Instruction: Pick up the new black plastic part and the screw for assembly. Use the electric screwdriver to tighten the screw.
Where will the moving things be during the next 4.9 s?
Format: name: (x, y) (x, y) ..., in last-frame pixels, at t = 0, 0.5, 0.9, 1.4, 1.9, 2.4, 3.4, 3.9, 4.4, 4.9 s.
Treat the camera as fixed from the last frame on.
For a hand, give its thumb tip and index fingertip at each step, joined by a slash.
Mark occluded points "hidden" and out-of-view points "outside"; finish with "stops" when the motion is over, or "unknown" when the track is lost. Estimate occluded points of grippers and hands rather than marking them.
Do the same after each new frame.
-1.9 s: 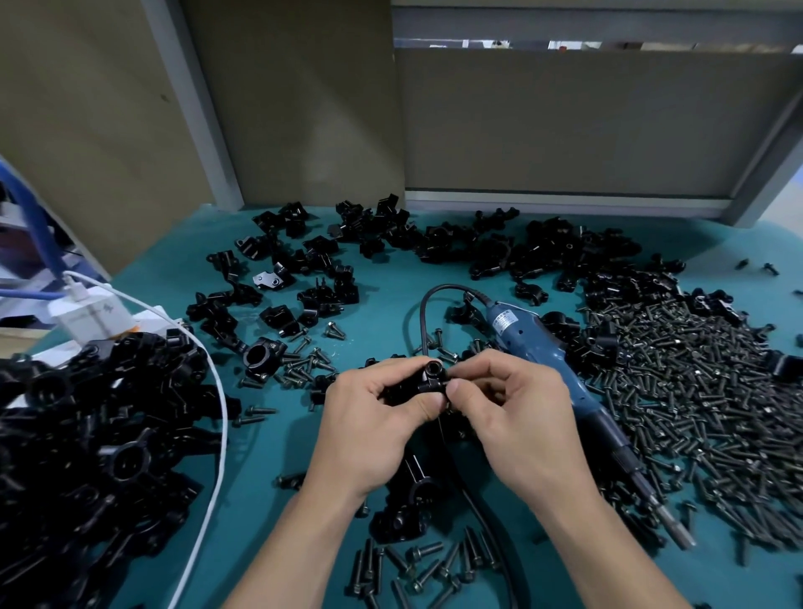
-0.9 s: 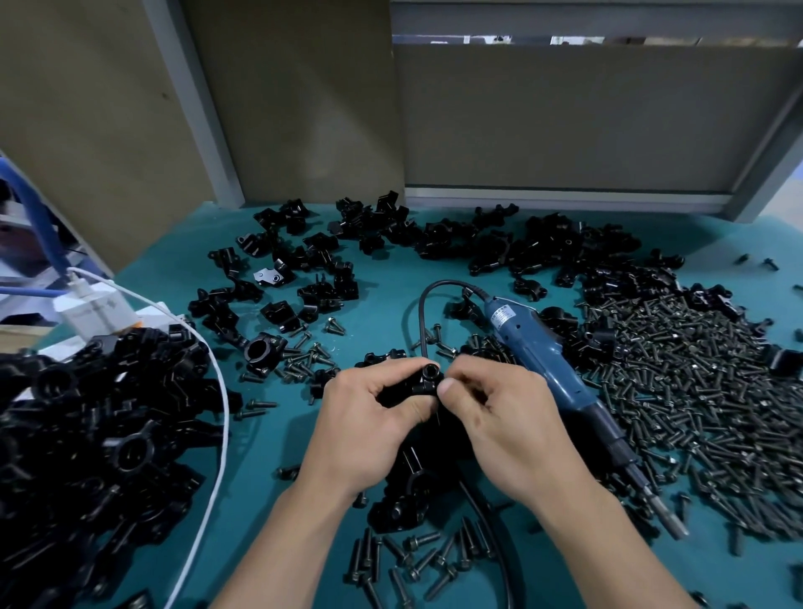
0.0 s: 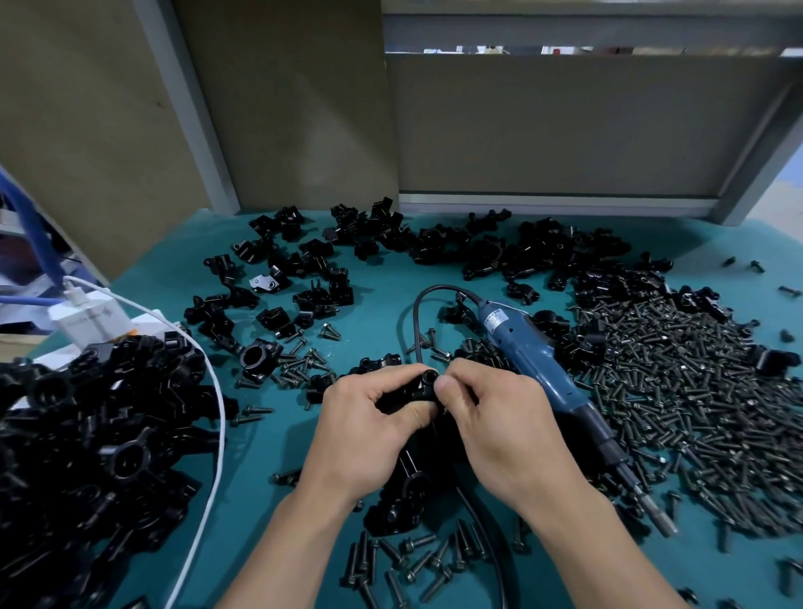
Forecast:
blue electric screwdriver: (557, 383) (551, 379) (596, 278) (563, 294) (560, 300) (560, 295) (555, 294) (553, 293) (542, 290) (528, 295)
black plastic ring clamp: (408, 392) (370, 360) (371, 361) (398, 379) (401, 383) (399, 384) (407, 394) (408, 406) (402, 417) (343, 374)
left hand: (433, 402)/(436, 362) (385, 358)/(381, 329) (388, 361)/(377, 335) (417, 386)/(400, 350) (417, 394)/(410, 358) (417, 394)/(404, 359) (417, 387)/(415, 364) (425, 396)/(432, 406) (413, 401)/(411, 419) (343, 358)/(352, 368)
right hand: (439, 375)/(451, 409) (526, 377)/(547, 346) (573, 267)/(577, 256) (532, 265)/(548, 274) (530, 272)/(545, 278) (528, 272)/(544, 277) (523, 272)/(540, 277) (532, 266)/(537, 262) (544, 253)/(530, 260) (510, 272)/(519, 267)

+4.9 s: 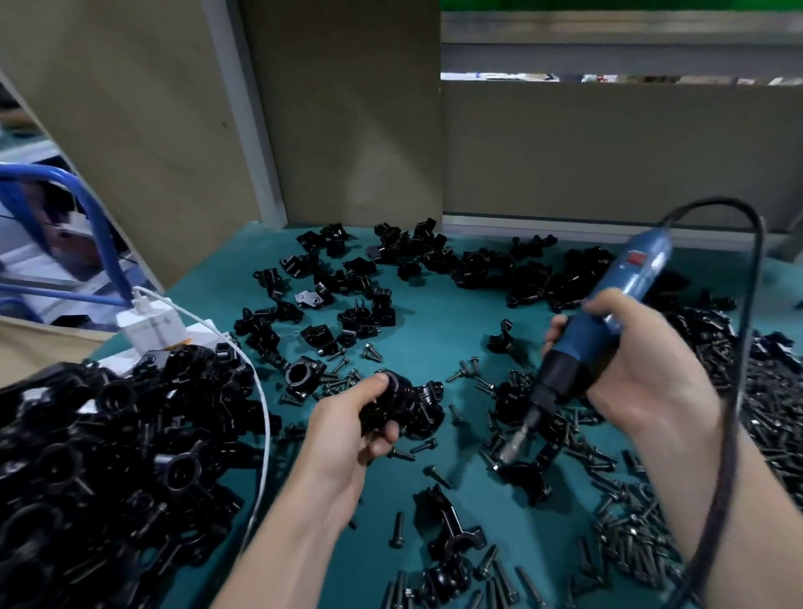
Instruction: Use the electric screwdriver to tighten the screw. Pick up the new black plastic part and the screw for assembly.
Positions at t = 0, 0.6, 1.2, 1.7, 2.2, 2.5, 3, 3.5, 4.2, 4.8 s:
blue electric screwdriver: (591, 337) (611, 374) (591, 390) (579, 400) stops
black plastic ring clamp: (388, 401) (415, 399) (413, 403) (409, 398) (412, 394) (413, 397) (415, 391) (420, 386) (423, 393) (424, 400)
dark metal screw: hidden hidden hidden hidden hidden hidden (461, 381) (455, 392) (454, 399) (456, 405)
left hand: (388, 384)/(397, 394) (434, 412)/(423, 395) (440, 424)/(440, 392) (443, 420)/(431, 387) (454, 404)/(434, 387) (439, 404)/(435, 394) (442, 396)/(434, 387) (452, 389)/(445, 380) (458, 399)/(450, 385) (459, 421)/(447, 393)
right hand: (567, 308)/(575, 302) (565, 372)/(611, 320) (552, 356)/(554, 337) (493, 428)/(477, 420) (502, 438)/(475, 430) (494, 416)/(484, 423) (470, 387)/(468, 382) (459, 373)/(455, 373) (452, 382)/(465, 396) (453, 394)/(472, 418)

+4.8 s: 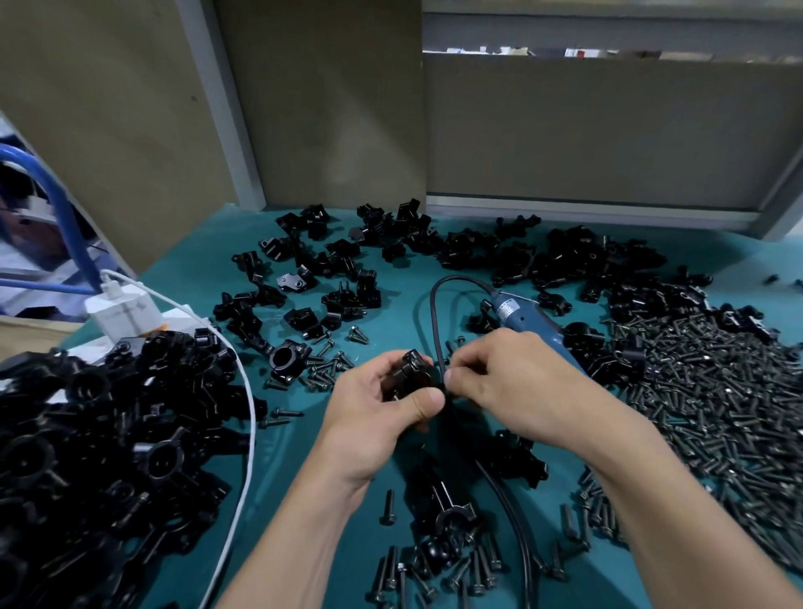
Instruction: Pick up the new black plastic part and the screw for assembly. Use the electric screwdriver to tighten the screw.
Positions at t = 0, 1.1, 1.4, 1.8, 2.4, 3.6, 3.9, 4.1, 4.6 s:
blue electric screwdriver: (565, 370) (565, 370) (565, 370) (565, 370) (565, 370) (581, 351) (562, 303) (568, 314) (609, 309)
black plastic ring clamp: (412, 379) (411, 380) (407, 374) (416, 381) (414, 375) (386, 364) (388, 365) (393, 368) (416, 380)
left hand: (447, 398)/(435, 371) (448, 396)/(438, 373) (439, 392)/(430, 366) (448, 400)/(438, 373) (446, 394)/(436, 367) (412, 364)/(402, 356) (416, 367)/(406, 357) (425, 372)/(411, 360) (453, 400)/(443, 376)
right hand: (441, 372)/(460, 395) (441, 368)/(455, 396) (439, 362)/(447, 386) (445, 365)/(464, 400) (440, 364)/(457, 393) (564, 331)/(552, 328) (563, 316)/(532, 262) (550, 266)/(528, 264) (582, 262)/(592, 277)

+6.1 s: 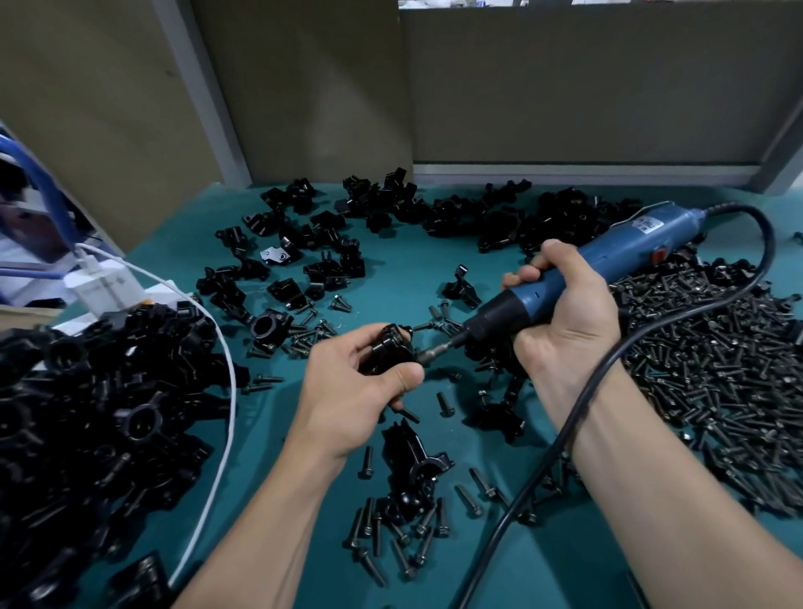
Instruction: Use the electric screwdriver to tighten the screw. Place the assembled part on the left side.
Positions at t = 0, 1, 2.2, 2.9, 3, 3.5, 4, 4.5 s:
blue electric screwdriver: (565, 279) (563, 272) (578, 263) (510, 323) (505, 324) (513, 330) stops
black plastic ring clamp: (388, 353) (396, 377) (402, 392) (271, 280) (210, 282) (2, 379) outside hidden
dark metal screw: (415, 358) (426, 373) (443, 406) hidden hidden hidden hidden hidden
black plastic clamp half: hidden hidden hidden hidden (370, 351) (370, 351) (343, 354) (399, 326)
left hand: (424, 372)/(417, 340) (421, 371)/(431, 380) (424, 371)/(452, 393) (295, 272)/(281, 256) (238, 271)/(219, 251) outside (6, 376)/outside (393, 338)/(392, 288)
right hand: (529, 246)/(545, 254) (537, 232)/(550, 227) (557, 217)/(567, 217) (469, 326)/(508, 295) (466, 323)/(511, 293) (26, 401)/outside (395, 355)/(363, 338) (419, 339)/(395, 313)

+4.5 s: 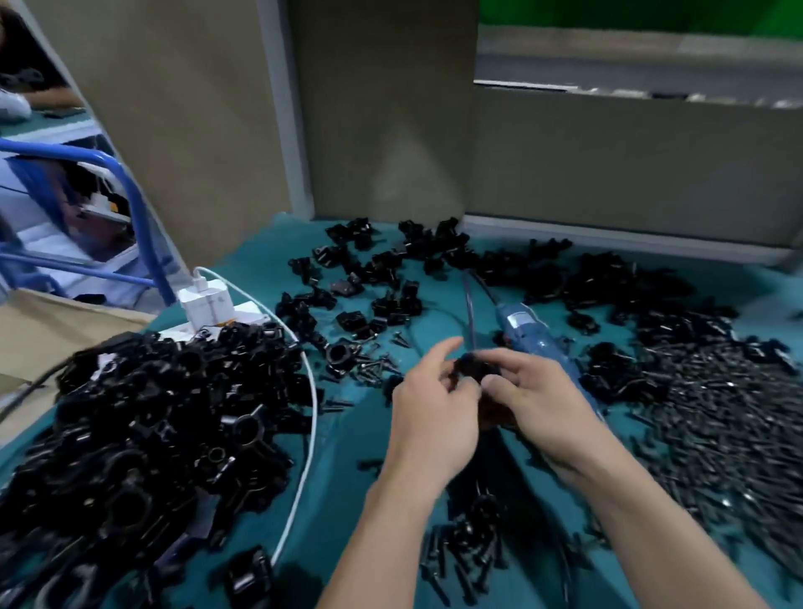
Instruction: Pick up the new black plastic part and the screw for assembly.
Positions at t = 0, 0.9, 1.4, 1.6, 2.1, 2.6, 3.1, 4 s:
black plastic clamp half: (472, 370) (433, 379) (461, 402) (479, 375) (505, 378) (493, 365) (497, 373) (356, 340)
black plastic clamp half with socket: hidden hidden (485, 410) (503, 386) (508, 366) (497, 372) (513, 390) (378, 351)
left hand: (463, 380)/(464, 335) (441, 382)/(446, 378) (445, 385)/(478, 369) (482, 392)/(495, 357) (498, 378)/(509, 383) (486, 358)/(506, 342) (497, 385)/(521, 368) (362, 352)/(363, 333)
right hand: (482, 383)/(462, 357) (475, 423)/(475, 418) (517, 411)/(495, 390) (517, 388)/(501, 375) (510, 378)/(501, 375) (502, 392)/(497, 384) (496, 402)/(503, 375) (502, 459)/(466, 434)

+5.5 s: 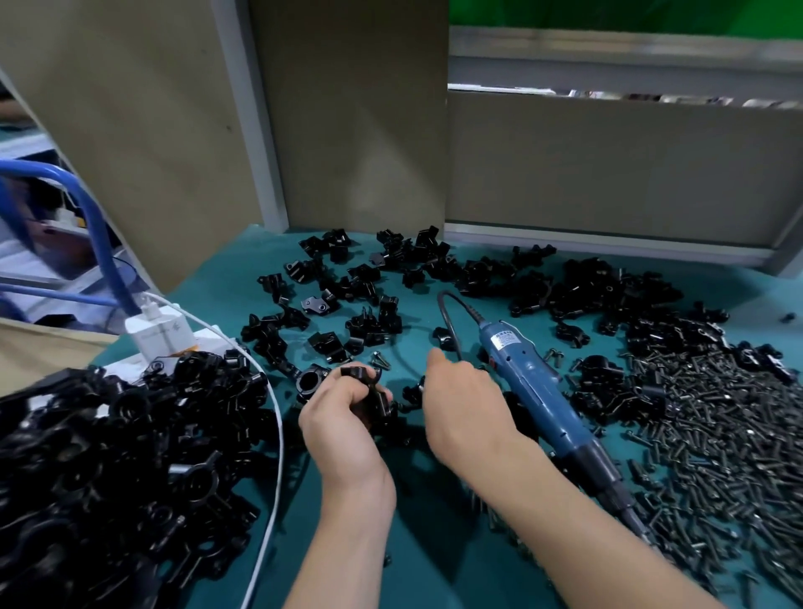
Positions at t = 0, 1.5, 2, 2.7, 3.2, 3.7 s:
black plastic clamp half: (361, 383) (334, 385) (442, 402) (441, 436) (435, 431) (441, 389)
black plastic clamp half with socket: (374, 406) (352, 402) (466, 390) (451, 398) (450, 404) (459, 395)
left hand: (366, 390)/(376, 379) (343, 396)/(352, 383) (448, 441)/(466, 421) (443, 439)/(453, 408) (441, 435)/(446, 418) (441, 378)/(459, 366)
right hand: (450, 408)/(432, 374) (433, 396)/(419, 386) (479, 388)/(457, 373) (458, 426)/(449, 390) (456, 434)/(447, 395) (456, 415)/(456, 364)

